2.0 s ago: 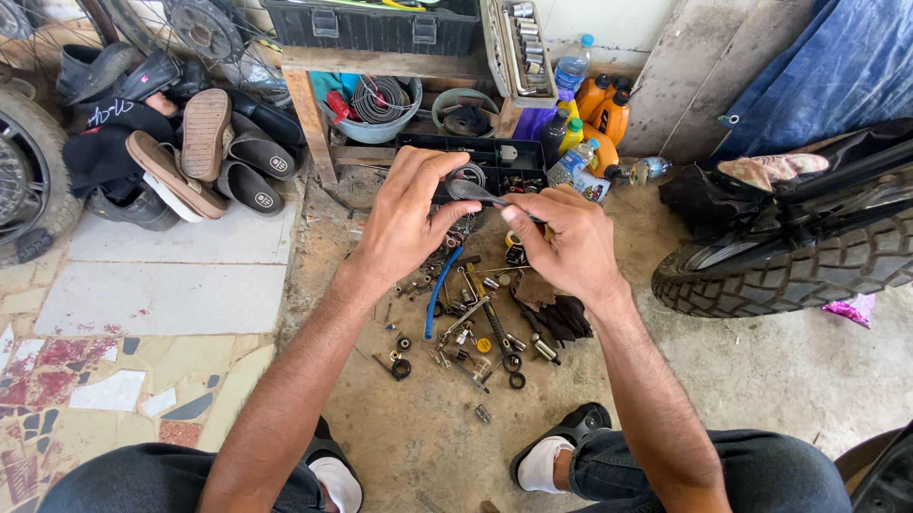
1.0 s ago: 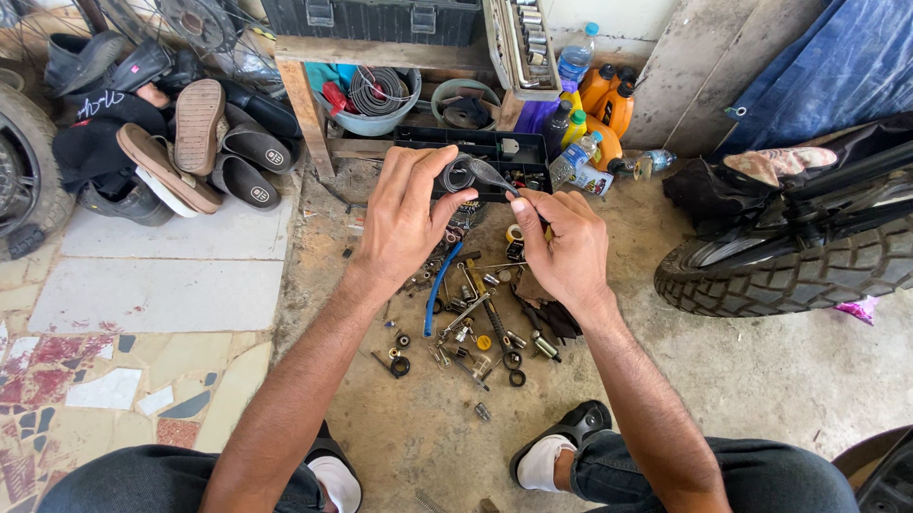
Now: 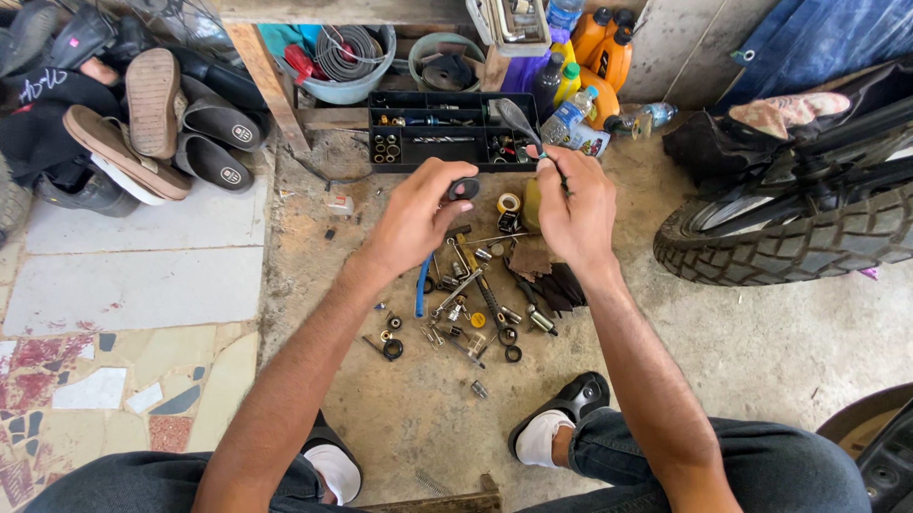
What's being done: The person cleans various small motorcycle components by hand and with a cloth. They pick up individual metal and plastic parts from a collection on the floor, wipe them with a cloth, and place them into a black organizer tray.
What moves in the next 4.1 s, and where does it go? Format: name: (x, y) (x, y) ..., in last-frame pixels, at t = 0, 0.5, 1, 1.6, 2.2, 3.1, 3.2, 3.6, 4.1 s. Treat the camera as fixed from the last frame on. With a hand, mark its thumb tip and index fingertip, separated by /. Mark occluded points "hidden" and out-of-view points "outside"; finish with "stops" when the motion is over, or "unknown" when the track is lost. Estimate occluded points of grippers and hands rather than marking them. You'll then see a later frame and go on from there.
round black ring seal: (462, 188) (443, 217) (439, 233) (433, 239) (437, 212) (452, 206) (456, 205) (481, 212) (465, 193)
green-handled metal tool: (539, 147) (513, 243) (498, 294) (509, 292) stops
small brown cloth: (529, 256) (529, 256) (529, 256) (522, 258) (510, 192) (503, 196) (507, 199) (512, 206) (498, 219)
left hand: (469, 207)/(470, 168) (448, 231)/(448, 202) (447, 237)/(448, 224) (436, 233)/(441, 227) (429, 209)/(438, 205) (455, 198)/(465, 191) (455, 202)/(467, 193) (481, 206)/(496, 200) (463, 188)/(472, 175)
right hand: (544, 162)/(538, 149) (521, 233)/(516, 231) (500, 279)/(504, 280) (533, 269)/(530, 263) (532, 197)/(527, 194) (527, 174)/(519, 175) (537, 180)/(520, 179) (509, 198)/(507, 184) (497, 197)/(491, 183)

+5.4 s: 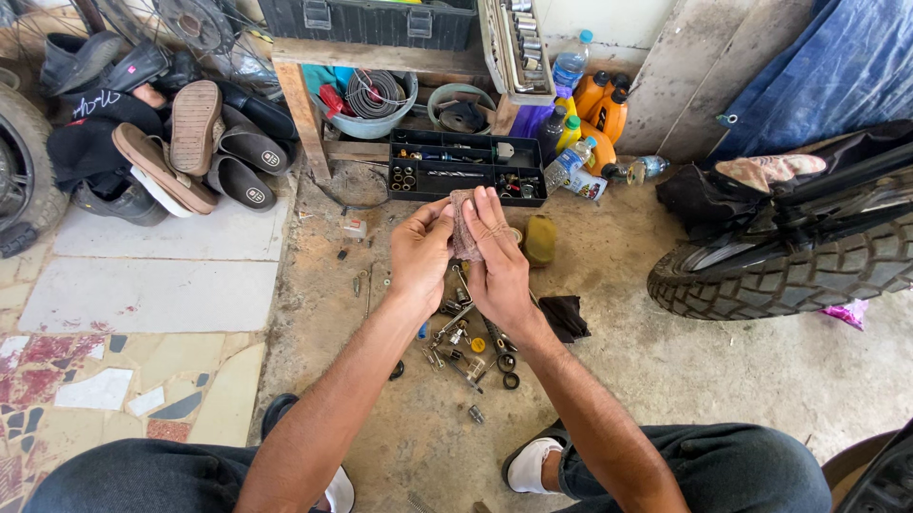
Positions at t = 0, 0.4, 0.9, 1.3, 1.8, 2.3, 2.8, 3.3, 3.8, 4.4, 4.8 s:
round black ring seal: hidden (427, 194) (455, 205) (450, 203) (444, 201) (439, 199) (452, 192) (443, 190) (434, 188) (456, 216) (461, 214)
small brown cloth: (465, 225) (449, 246) (492, 217) (490, 226) (474, 227) (454, 260) (515, 224) (499, 214) (443, 262) (505, 204) (483, 220)
left hand: (449, 209)/(461, 199) (412, 186)/(426, 177) (445, 199)/(448, 202) (470, 213)/(465, 202) (464, 208)/(464, 212) (423, 197)/(427, 202) (442, 187)/(451, 181) (468, 213)/(473, 203) (420, 185)/(422, 188) (461, 213)/(472, 203) (471, 224)/(483, 231)
right hand: (481, 248)/(467, 203) (464, 263)/(451, 235) (508, 202)/(499, 185) (490, 220)/(483, 192) (479, 239)/(475, 198) (469, 265)/(441, 227) (524, 204)/(511, 182) (489, 224)/(474, 180) (451, 265)/(441, 226) (512, 207)/(522, 165) (489, 231)/(482, 188)

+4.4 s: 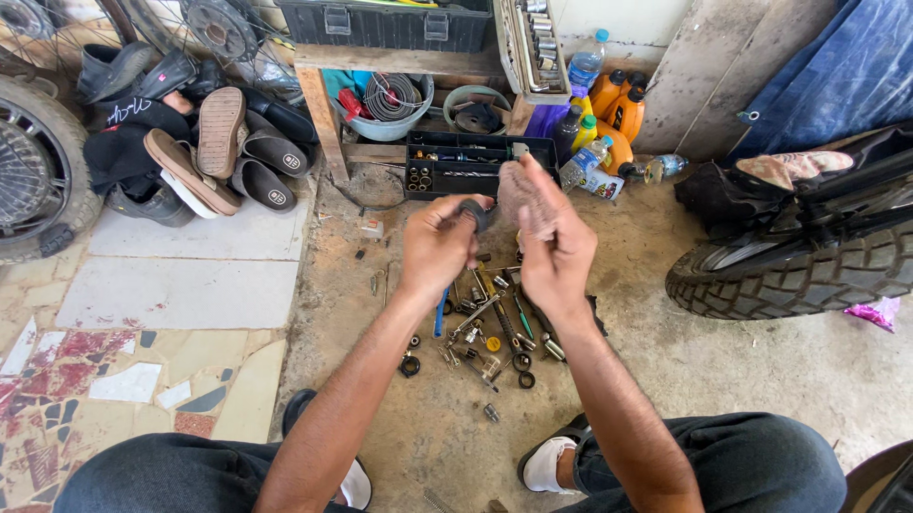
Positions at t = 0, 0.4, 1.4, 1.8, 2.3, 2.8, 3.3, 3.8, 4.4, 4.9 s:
round black ring seal: (472, 215) (477, 214) (466, 194) (501, 229) (483, 244) (462, 244) (470, 243) (506, 233) (549, 186) (549, 169)
small brown cloth: (519, 200) (497, 216) (500, 251) (540, 263) (518, 289) (502, 308) stops
left hand: (477, 213)/(488, 202) (486, 223)/(498, 230) (459, 206)/(475, 203) (499, 232)/(503, 238) (481, 246)/(486, 253) (460, 246)/(466, 254) (470, 249)/(473, 248) (501, 240)/(493, 228) (544, 196)/(538, 185) (546, 182)/(540, 165)
right hand: (527, 206)/(537, 164) (504, 230)/(497, 187) (497, 245)/(488, 217) (535, 249)/(518, 239) (512, 282)/(504, 275) (506, 320)/(505, 301) (497, 298)/(507, 277) (517, 245)/(512, 216) (561, 197)/(553, 183) (560, 174)/(555, 166)

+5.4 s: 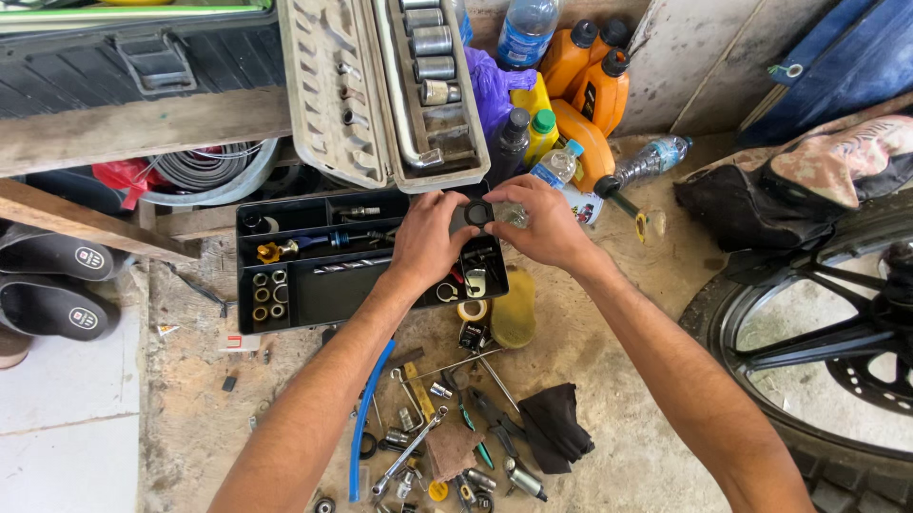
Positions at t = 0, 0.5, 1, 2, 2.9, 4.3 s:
left hand: (475, 232)/(464, 202) (466, 232)/(457, 199) (470, 227)/(460, 196) (378, 318)/(361, 294) (247, 466)/(225, 446) (334, 426)/(327, 411)
right hand: (491, 230)/(490, 199) (480, 227)/(476, 200) (494, 216)/(491, 192) (478, 336)/(472, 299) (362, 462)/(373, 415) (417, 433)/(422, 426)

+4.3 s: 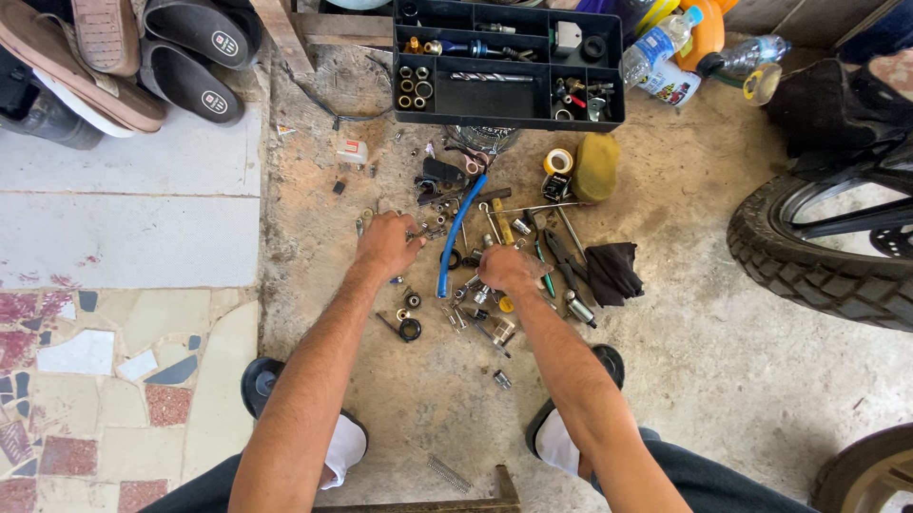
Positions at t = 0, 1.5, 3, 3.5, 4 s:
small brown cloth: (525, 271) (525, 271) (510, 274) (545, 226) (636, 202)
black metal rod with ring end: hidden (503, 197) (491, 167) (502, 163) (525, 192)
left hand: (423, 243)/(415, 232) (486, 201)/(494, 159) (473, 175)/(466, 181) (473, 171)/(490, 190) (501, 198)/(504, 212)
right hand: (479, 274)/(482, 271) (508, 186)/(491, 197) (494, 280)/(521, 254) (564, 213)/(554, 208) (604, 206)/(655, 151)

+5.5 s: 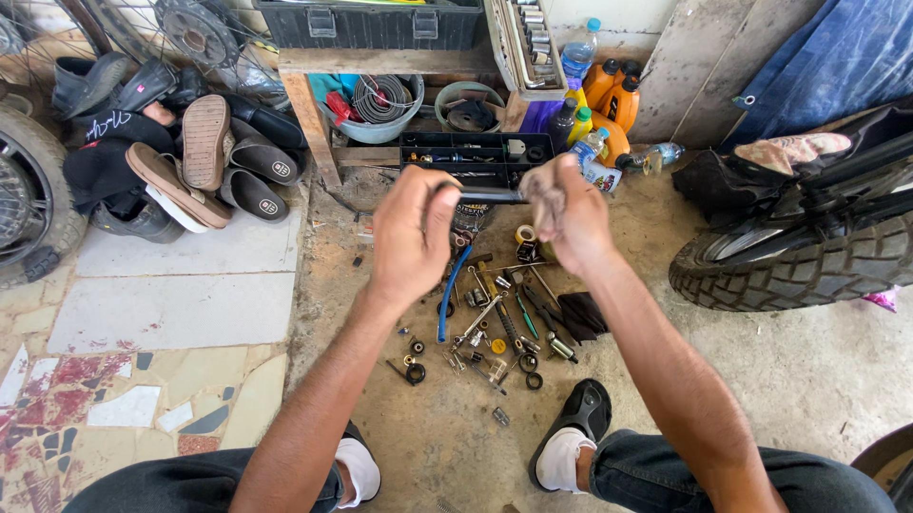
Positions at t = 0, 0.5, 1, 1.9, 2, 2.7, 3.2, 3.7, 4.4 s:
small brown cloth: (542, 197) (496, 201) (509, 222) (504, 153) (485, 177) (534, 165) (534, 163) (497, 205) (464, 201)
black metal rod with ring end: (485, 195) (472, 191) (474, 209) (468, 185) (472, 186) (498, 194) (486, 190) (461, 166) hidden
left hand: (454, 186)/(454, 189) (449, 186)/(452, 192) (481, 223)/(468, 197) (467, 198)/(464, 183) (463, 211)/(464, 198) (496, 206)/(501, 187) (478, 209)/(480, 201) (450, 177)/(459, 166) (453, 214)/(462, 191)
right hand: (566, 159)/(533, 190) (520, 187)/(500, 163) (515, 187)/(493, 192) (525, 181)/(537, 129) (492, 210)/(494, 163) (574, 135)/(531, 143) (549, 172)/(548, 156) (522, 215)/(496, 189) (486, 220)/(455, 187)

